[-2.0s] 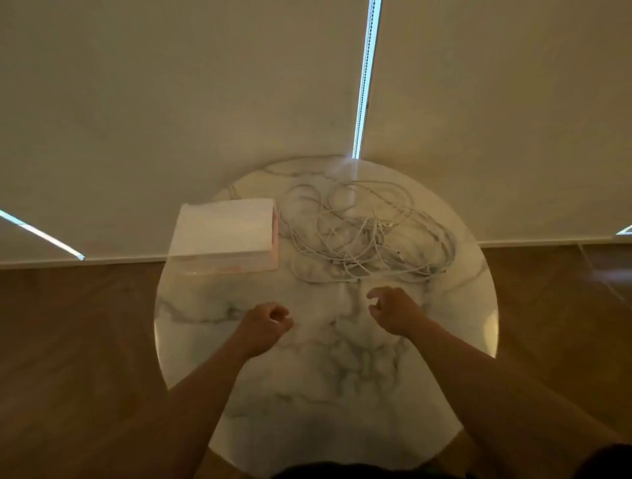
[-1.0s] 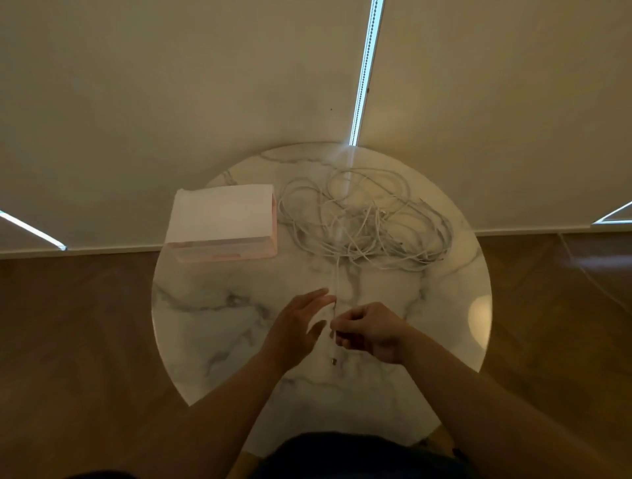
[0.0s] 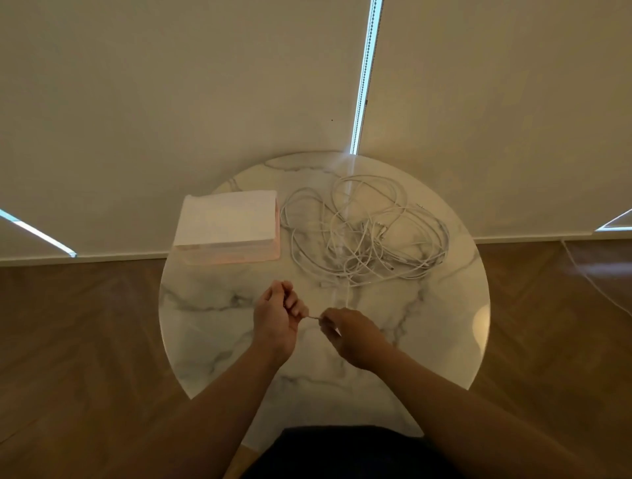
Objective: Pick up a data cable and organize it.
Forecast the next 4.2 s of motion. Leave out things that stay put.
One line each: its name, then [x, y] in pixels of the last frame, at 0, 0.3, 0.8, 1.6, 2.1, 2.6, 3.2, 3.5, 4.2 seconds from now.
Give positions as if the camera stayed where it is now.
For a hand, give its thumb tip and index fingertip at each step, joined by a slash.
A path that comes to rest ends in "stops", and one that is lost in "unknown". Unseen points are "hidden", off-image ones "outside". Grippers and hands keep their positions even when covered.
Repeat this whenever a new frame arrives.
white data cable: [349, 277] [358, 292] [348, 280] [347, 282] [343, 268] [326, 256] [330, 297] [325, 296] [321, 308]
left hand: [278, 282]/[293, 289] [244, 271]/[256, 270] [273, 291]/[280, 307] [267, 284]/[276, 300] [319, 279]/[321, 296] [299, 261]/[298, 286] [306, 310]/[300, 333] [296, 300]/[291, 324] [287, 313]/[280, 334]
right hand: [321, 324]/[321, 323] [339, 322]/[336, 322] [347, 294]/[346, 293] [335, 285]/[335, 286] [354, 249]/[351, 250] [367, 189]/[357, 199] [389, 206]/[373, 204] [400, 208]/[385, 220] [402, 188]/[382, 193]

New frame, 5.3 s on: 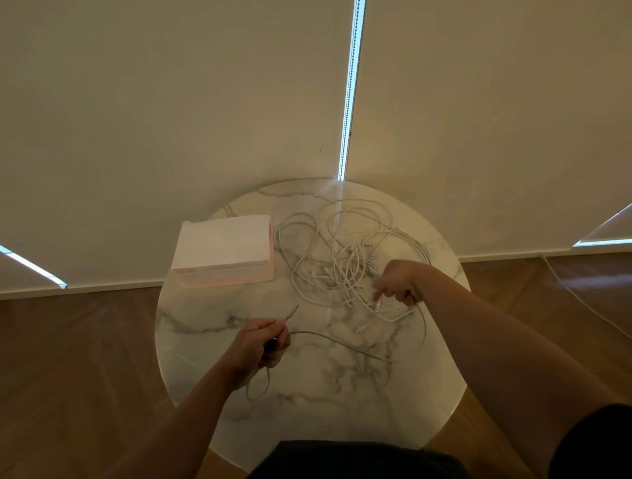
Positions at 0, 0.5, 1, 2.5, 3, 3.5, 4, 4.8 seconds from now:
white data cable: [321, 336] [320, 334] [321, 329] [260, 373] [297, 352] [289, 346] [275, 350] [277, 359]
left hand: [285, 324]/[279, 343] [285, 323]/[280, 345] [286, 321]/[281, 343] [98, 294]/[118, 307] [276, 328]/[271, 353] [232, 304]/[227, 328] [248, 291]/[248, 316] [145, 277]/[158, 285]
right hand: [376, 289]/[380, 301] [370, 204]/[356, 212] [376, 193]/[368, 182] [370, 384]/[383, 403] [316, 356]/[332, 377] [358, 379]/[370, 400] [330, 365]/[334, 339] [364, 384]/[390, 405]

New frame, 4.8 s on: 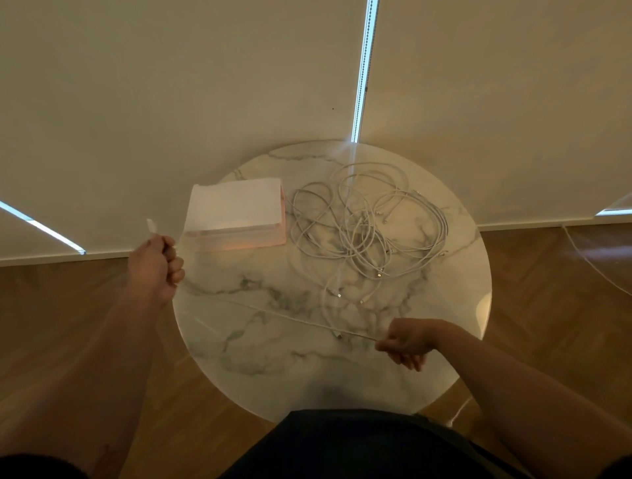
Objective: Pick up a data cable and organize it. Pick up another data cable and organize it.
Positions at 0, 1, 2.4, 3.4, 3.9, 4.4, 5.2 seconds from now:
white data cable: [291, 318] [315, 340] [331, 336] [332, 335] [323, 335] [327, 340] [343, 339]
white data cable: hidden [345, 238] [347, 225] [352, 237] [360, 254] [359, 269] [323, 247]
left hand: [159, 237]/[172, 245] [260, 271]/[271, 282] [296, 251]/[313, 258] [282, 237]/[295, 246] [242, 220]/[254, 229] [262, 249]/[267, 263] [303, 242]/[313, 255]
right hand: [376, 343]/[402, 363] [357, 280]/[357, 274] [336, 250]/[329, 265] [319, 280]/[316, 282] [353, 273]/[351, 272] [354, 251]/[350, 251] [330, 237]/[328, 239]

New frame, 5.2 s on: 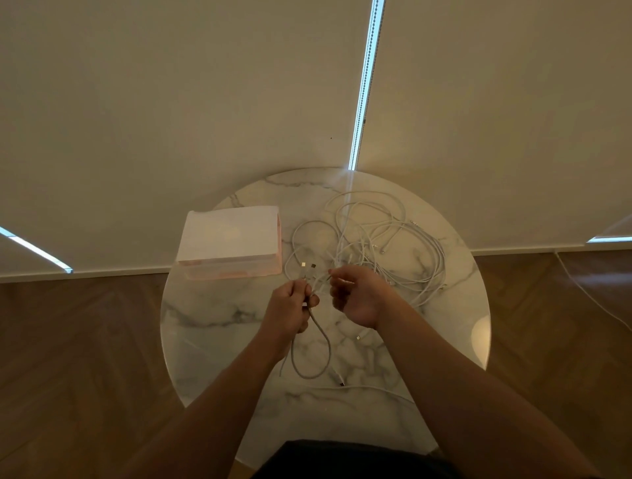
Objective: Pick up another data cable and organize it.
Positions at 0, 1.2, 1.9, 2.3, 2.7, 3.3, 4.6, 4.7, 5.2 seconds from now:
white data cable: [341, 387] [340, 389] [347, 389] [343, 387] [346, 387] [346, 387] [331, 370] [330, 369] [337, 377]
white data cable: [321, 286] [321, 295] [342, 308] [328, 285] [329, 301] [321, 283] [240, 306] [239, 305] [268, 308]
left hand: [301, 280]/[311, 295] [290, 289]/[294, 308] [316, 281]/[329, 293] [312, 282]/[317, 302] [317, 296]/[313, 314] [304, 284]/[304, 302] [221, 260]/[219, 264] [224, 266]/[219, 275] [258, 276]/[253, 290]
right hand: [328, 275]/[326, 277] [369, 229]/[363, 237] [327, 257]/[327, 257] [354, 237]/[353, 239] [363, 239]/[361, 245] [381, 209]/[373, 215] [404, 243]/[394, 243] [390, 238]/[388, 245] [395, 223]/[405, 236]

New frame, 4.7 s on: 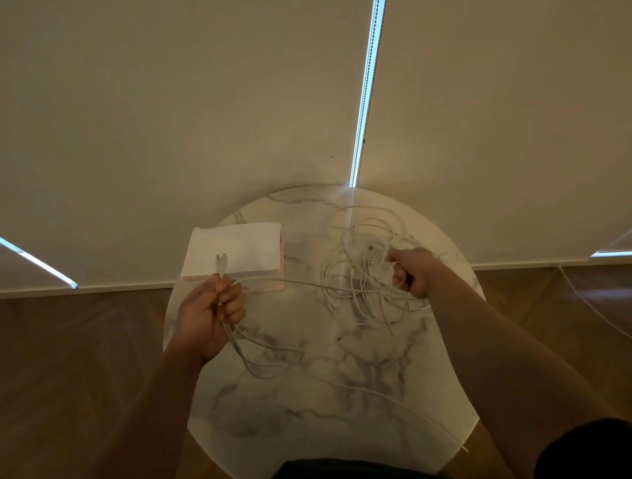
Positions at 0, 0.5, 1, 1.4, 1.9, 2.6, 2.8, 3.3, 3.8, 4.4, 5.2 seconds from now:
white data cable: [331, 385] [338, 394] [338, 401] [340, 391] [289, 357] [293, 369] [296, 375] [272, 394] [282, 388] [278, 356] [343, 384]
white data cable: [242, 321] [270, 324] [293, 321] [335, 387] [289, 357] [292, 378] [296, 377] [272, 394] [276, 396] [277, 358] [342, 381]
left hand: [227, 282]/[223, 291] [261, 292]/[256, 306] [266, 297]/[273, 314] [263, 279]/[268, 301] [203, 275]/[218, 284] [161, 303]/[173, 311] [158, 309]/[168, 316] [237, 304]/[247, 321] [232, 293]/[243, 301] [165, 279]/[167, 285] [219, 305]/[230, 312]
right hand: [390, 254]/[387, 261] [395, 239]/[404, 252] [433, 317]/[434, 329] [397, 289]/[391, 292] [289, 351]/[298, 380] [374, 396]/[389, 410] [393, 401]/[398, 418] [269, 397]/[271, 384] [279, 387]/[278, 404] [351, 388]/[379, 404] [396, 351]/[397, 351]

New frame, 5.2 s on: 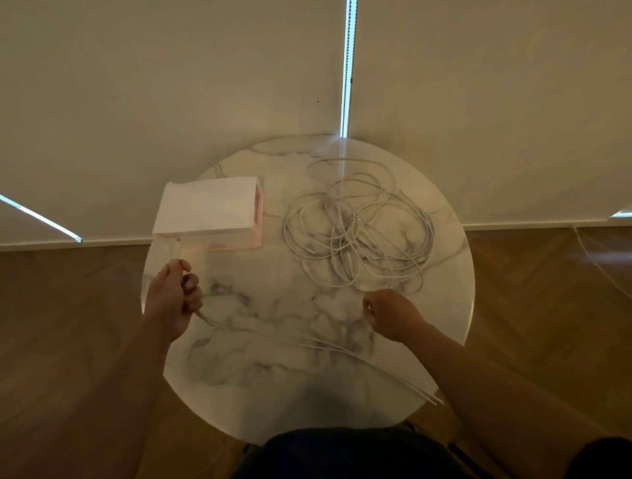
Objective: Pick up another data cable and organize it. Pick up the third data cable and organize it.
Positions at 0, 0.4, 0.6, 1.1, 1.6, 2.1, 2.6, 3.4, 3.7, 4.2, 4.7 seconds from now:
white data cable: [306, 342] [291, 338] [289, 338] [292, 342] [283, 342] [287, 340] [290, 344] [293, 349] [294, 352] [290, 350] [297, 357]
white data cable: [306, 339] [291, 335] [290, 335] [292, 339] [283, 339] [288, 337] [291, 339] [293, 343] [295, 345] [290, 343] [298, 352]
white data cable: hidden [350, 245] [350, 241] [328, 240] [323, 253] [331, 273] [322, 264] [307, 247] [272, 267] [253, 272] [239, 272]
left hand: [179, 263]/[188, 270] [201, 267]/[208, 281] [211, 263]/[217, 277] [252, 261]/[274, 269] [262, 257]/[274, 276] [214, 232]/[227, 245] [191, 250]/[201, 262] [210, 247]/[216, 264] [244, 244]/[251, 263] [228, 256]/[228, 275] [218, 262]/[219, 281]
right hand: [366, 311]/[369, 312] [382, 288]/[379, 288] [384, 301]/[379, 301] [287, 275]/[274, 276] [269, 279]/[262, 289] [291, 301]/[299, 308] [345, 255]/[344, 249] [302, 219]/[292, 222] [275, 235]/[275, 235] [361, 218]/[355, 230] [349, 141]/[337, 144]

